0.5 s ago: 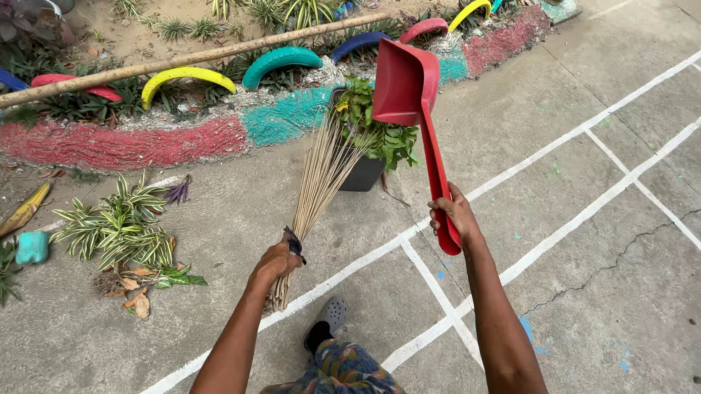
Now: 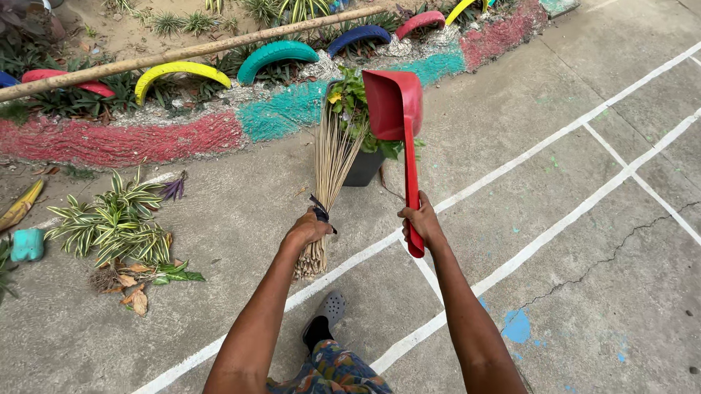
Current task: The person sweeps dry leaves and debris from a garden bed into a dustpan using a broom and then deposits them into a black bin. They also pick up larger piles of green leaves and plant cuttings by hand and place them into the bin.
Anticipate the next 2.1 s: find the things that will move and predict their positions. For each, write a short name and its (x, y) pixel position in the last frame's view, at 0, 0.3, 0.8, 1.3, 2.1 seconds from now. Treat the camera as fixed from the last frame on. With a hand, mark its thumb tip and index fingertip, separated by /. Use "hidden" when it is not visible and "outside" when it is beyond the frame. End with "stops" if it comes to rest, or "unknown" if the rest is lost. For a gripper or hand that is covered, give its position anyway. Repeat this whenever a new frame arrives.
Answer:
stick broom with black tie: (329, 181) (308, 223) (284, 278) (175, 296) outside
red plastic dustpan: (402, 129) (393, 132) (396, 125) (291, 95) (30, 368)
left hand: (329, 232)/(313, 214) (302, 271)/(285, 237) (271, 349)/(259, 300) outside/(180, 373) outside
right hand: (401, 214)/(415, 191) (386, 214)/(403, 190) (391, 197)/(398, 184) (337, 218)/(336, 188) (116, 374)/(120, 373)

